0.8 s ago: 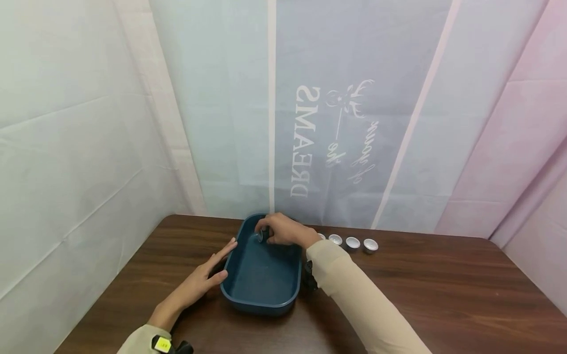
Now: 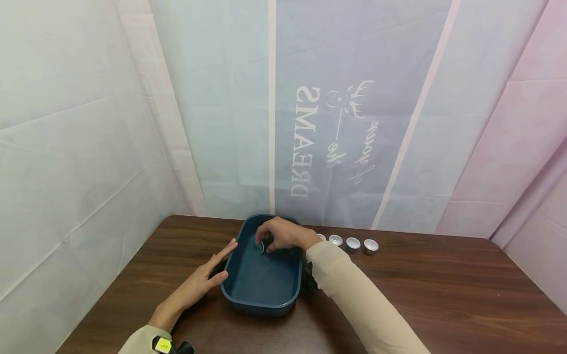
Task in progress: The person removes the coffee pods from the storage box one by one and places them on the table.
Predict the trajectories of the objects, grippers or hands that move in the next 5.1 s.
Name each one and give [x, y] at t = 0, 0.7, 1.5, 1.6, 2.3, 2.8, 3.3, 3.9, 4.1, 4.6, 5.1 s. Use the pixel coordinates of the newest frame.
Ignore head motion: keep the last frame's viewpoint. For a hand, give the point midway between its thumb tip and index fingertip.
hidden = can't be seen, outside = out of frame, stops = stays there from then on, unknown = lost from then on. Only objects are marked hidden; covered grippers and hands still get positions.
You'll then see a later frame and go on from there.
dark coffee pod with silver top: [263, 246] [264, 248] [268, 235] [270, 232] [305, 224] [330, 235] [353, 244] [363, 257] [361, 261] stops
right hand: [264, 250] [267, 254] [270, 240] [273, 236] [309, 230] [335, 239] [358, 250] [368, 263] [367, 267] stops

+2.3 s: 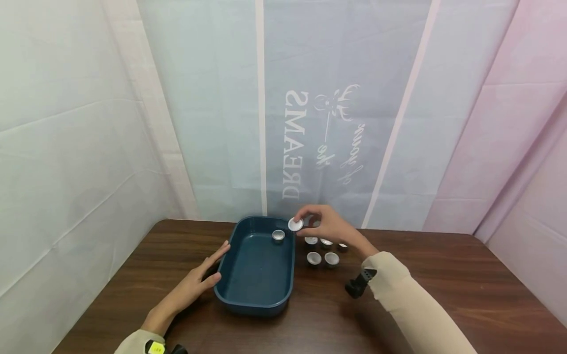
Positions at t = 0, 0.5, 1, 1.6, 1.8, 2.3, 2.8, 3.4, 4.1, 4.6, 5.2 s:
dark coffee pod with silver top: [296, 224] [320, 234] [342, 242] [352, 254] [351, 259] stops
right hand: [300, 230] [325, 238] [348, 248] [357, 260] [357, 264] [356, 267] [355, 267] [360, 268] [362, 260] [339, 252] [305, 242]

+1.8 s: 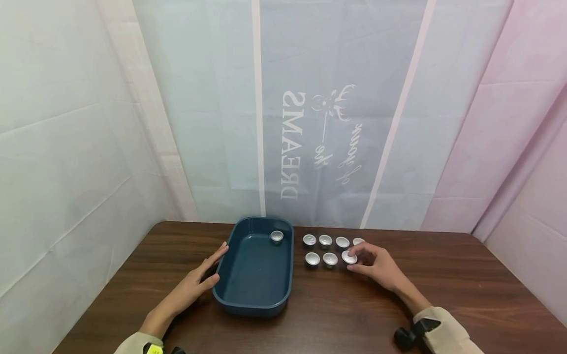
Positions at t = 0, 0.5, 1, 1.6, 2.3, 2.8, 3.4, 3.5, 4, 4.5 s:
right hand: [355, 264] [355, 267] [354, 267] [359, 268] [361, 260] [338, 252] [303, 242] [298, 241] [282, 238] [277, 238]

